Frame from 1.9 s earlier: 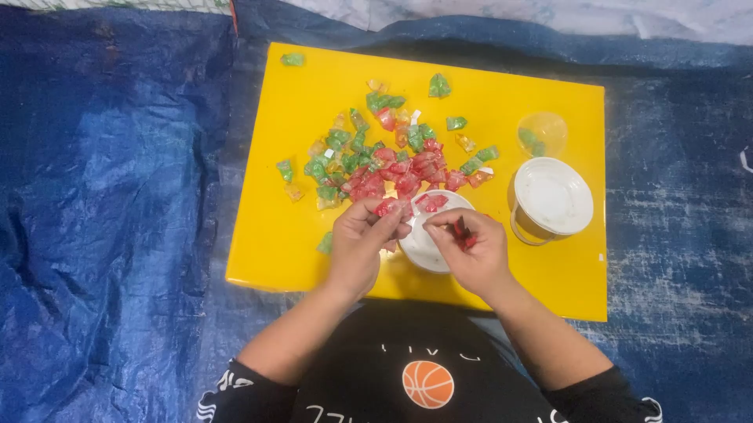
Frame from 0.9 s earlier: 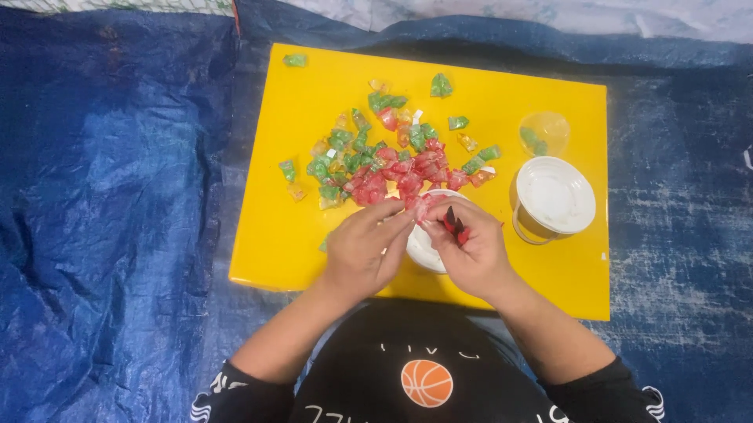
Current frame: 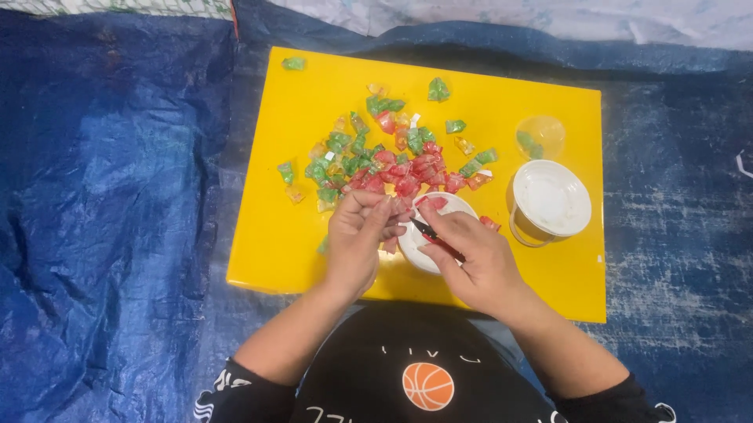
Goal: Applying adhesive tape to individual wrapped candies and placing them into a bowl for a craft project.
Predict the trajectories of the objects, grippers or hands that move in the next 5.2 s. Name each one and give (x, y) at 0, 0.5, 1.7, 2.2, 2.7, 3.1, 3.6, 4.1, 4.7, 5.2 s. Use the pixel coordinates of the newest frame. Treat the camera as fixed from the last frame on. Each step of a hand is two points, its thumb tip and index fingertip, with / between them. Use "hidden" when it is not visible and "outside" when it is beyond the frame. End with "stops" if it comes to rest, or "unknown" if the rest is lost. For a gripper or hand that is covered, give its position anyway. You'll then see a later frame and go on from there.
red-handled thread snips: (438, 240) (424, 231) (460, 253) (433, 235) (426, 230) (425, 231) (463, 242) (503, 258) (473, 250) (479, 242)
red wrapped candy: (398, 208) (397, 209) (408, 224) (400, 216) (395, 221) (399, 221) (402, 215) (392, 218) (416, 226) (435, 231)
left hand: (383, 198)/(382, 202) (384, 200)/(382, 201) (402, 228)/(396, 219) (400, 222)/(392, 212) (404, 226)/(405, 209) (411, 228)/(409, 208) (403, 225)/(401, 208) (406, 228)/(395, 211) (425, 229)/(425, 226) (427, 243)/(426, 237)
right hand: (431, 247)/(420, 205) (430, 247)/(416, 211) (455, 232)/(427, 201) (434, 246)/(415, 200) (434, 248)/(416, 203) (434, 243)/(414, 209) (461, 229)/(447, 180) (483, 255)/(483, 245) (444, 253)/(449, 231) (454, 237)/(451, 235)

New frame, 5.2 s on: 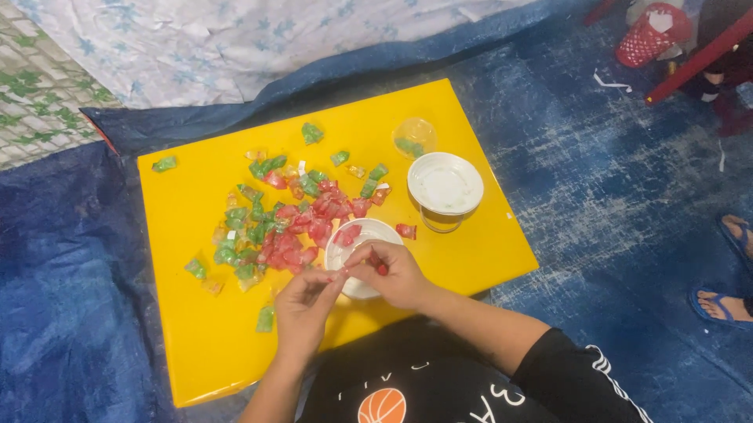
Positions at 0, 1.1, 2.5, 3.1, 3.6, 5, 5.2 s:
red-handled thread snips: (379, 266) (363, 241) (325, 285) (318, 293) (329, 273) (362, 277) (359, 274)
red wrapped candy: (338, 274) (337, 271) (300, 273) (301, 279) (300, 276) (323, 282) (330, 282)
left hand: (338, 286)/(335, 281) (340, 286)/(339, 282) (310, 291)/(312, 284) (310, 293)/(311, 290) (306, 293)/(308, 291) (306, 286)/(309, 279) (319, 285)/(321, 276)
right hand: (355, 272)/(351, 271) (346, 255)/(345, 262) (335, 293)/(303, 267) (330, 302)/(298, 278) (338, 284)/(314, 249) (337, 284)/(338, 280) (343, 283)/(339, 274)

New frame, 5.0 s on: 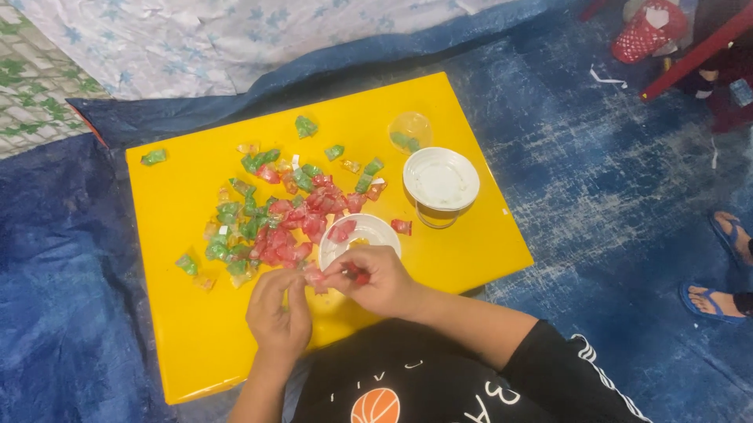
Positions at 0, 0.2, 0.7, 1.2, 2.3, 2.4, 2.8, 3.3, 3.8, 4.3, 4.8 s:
red-handled thread snips: (355, 274) (353, 271) (343, 288) (339, 292) (358, 260) (348, 268) (360, 239) (383, 217) (367, 257) (343, 275) (348, 297)
red wrapped candy: (315, 278) (322, 278) (320, 281) (319, 276) (324, 260) (314, 266) (350, 245) (380, 228) (334, 251) (311, 270) (313, 285)
left hand: (298, 282)/(301, 276) (312, 281)/(313, 273) (309, 277)/(307, 267) (309, 275)/(304, 266) (300, 281)/(303, 262) (306, 278)/(298, 259) (273, 277)/(274, 274) (135, 355)/(130, 349) (126, 351)/(102, 346) (265, 317)/(253, 304) (311, 294)/(310, 289)
right hand: (330, 281)/(331, 276) (336, 279)/(332, 270) (351, 293)/(342, 285) (348, 292)/(350, 290) (334, 264)/(342, 287) (323, 275)/(330, 294) (349, 238)/(362, 266) (377, 223)/(386, 250) (336, 262)/(339, 267) (311, 283)/(321, 290) (325, 306)/(321, 297)

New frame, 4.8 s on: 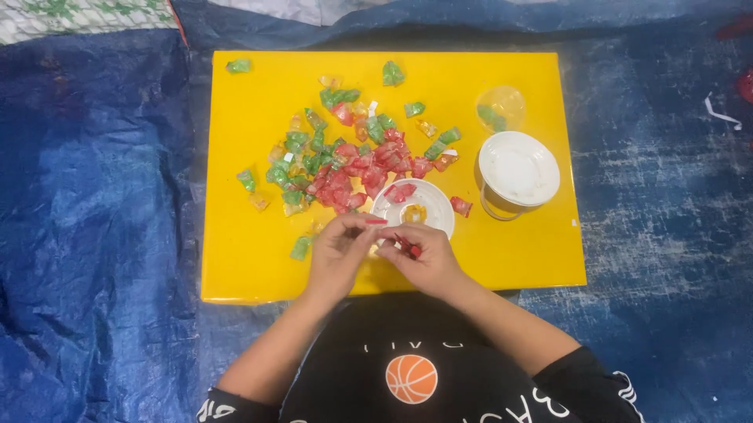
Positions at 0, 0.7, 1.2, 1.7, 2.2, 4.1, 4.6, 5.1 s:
red-handled thread snips: (408, 247) (412, 238) (421, 256) (424, 255) (426, 249) hidden hidden (586, 280)
red wrapped candy: (376, 226) (384, 222) (384, 225) (383, 222) (384, 221) (339, 204) (324, 199) (323, 199)
left hand: (373, 234)/(372, 228) (381, 225)/(383, 213) (386, 228)/(386, 215) (388, 226)/(388, 213) (386, 223)/(386, 211) (347, 204)/(344, 196) (333, 195)/(331, 188) (319, 197)/(321, 186)
right hand: (383, 249)/(381, 239) (427, 248)/(403, 209) (430, 244)/(397, 216) (435, 243)/(397, 219) (430, 236)/(404, 215) unknown

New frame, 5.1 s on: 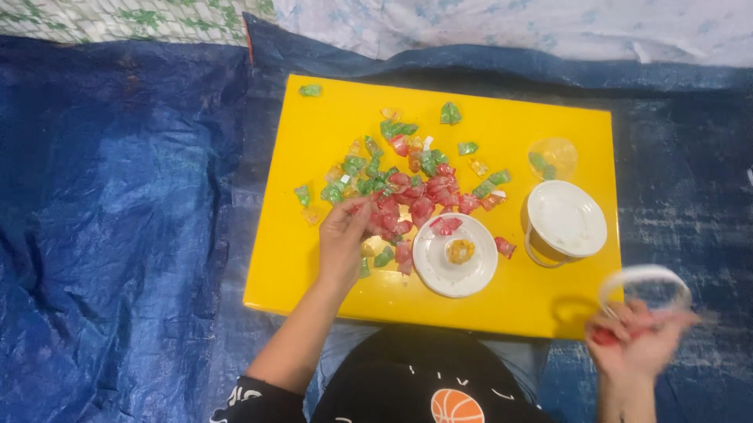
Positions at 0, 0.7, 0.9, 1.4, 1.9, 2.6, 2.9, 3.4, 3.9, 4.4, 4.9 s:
red-handled thread snips: (614, 334) (497, 150) (507, 155) (476, 171) (486, 147) (423, 237) (430, 237) (430, 245) stops
red wrapped candy: (369, 214) (365, 225) (363, 227) (370, 220) (389, 210) (403, 227) (412, 229) (414, 221) stops
roll of white tape: (644, 296) (487, 141) (482, 149) (479, 153) (486, 135) stops
left hand: (366, 211)/(369, 201) (373, 232)/(364, 211) (371, 234)/(364, 216) (373, 232)/(367, 209) (387, 225)/(379, 201) (410, 242)/(401, 214) (409, 240)/(408, 217) (420, 238)/(412, 228) (421, 242)/(415, 238) stops
right hand: (695, 325)/(647, 317) (480, 163)/(496, 145) (475, 176)/(502, 144) (476, 180)/(475, 171) (476, 154)/(485, 134) (431, 254)/(418, 213) (437, 252)/(424, 209) (438, 260)/(426, 218) (439, 255)/(421, 220) (438, 245)/(418, 217) (437, 259)/(423, 218)

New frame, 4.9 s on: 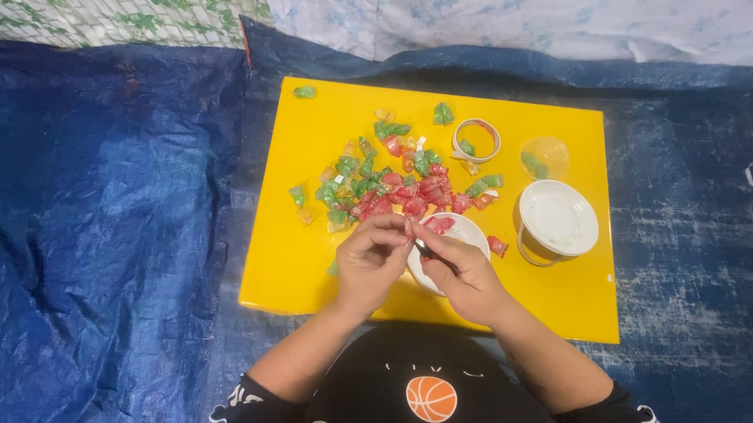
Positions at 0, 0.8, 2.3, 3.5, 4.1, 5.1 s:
red-handled thread snips: (425, 249) (469, 262) (571, 278) hidden (451, 245) hidden
red wrapped candy: hidden hidden hidden (375, 196) (416, 225) (410, 236)
left hand: (413, 245)/(407, 242) (405, 240)/(399, 239) (332, 228)/(327, 232) (371, 210)/(365, 176) (420, 245)/(413, 206) (419, 250)/(415, 232)
right hand: (430, 265)/(415, 224) (472, 238)/(468, 202) (557, 269)/(575, 253) (557, 247)/(566, 219) (450, 259)/(446, 211) (434, 264)/(417, 227)

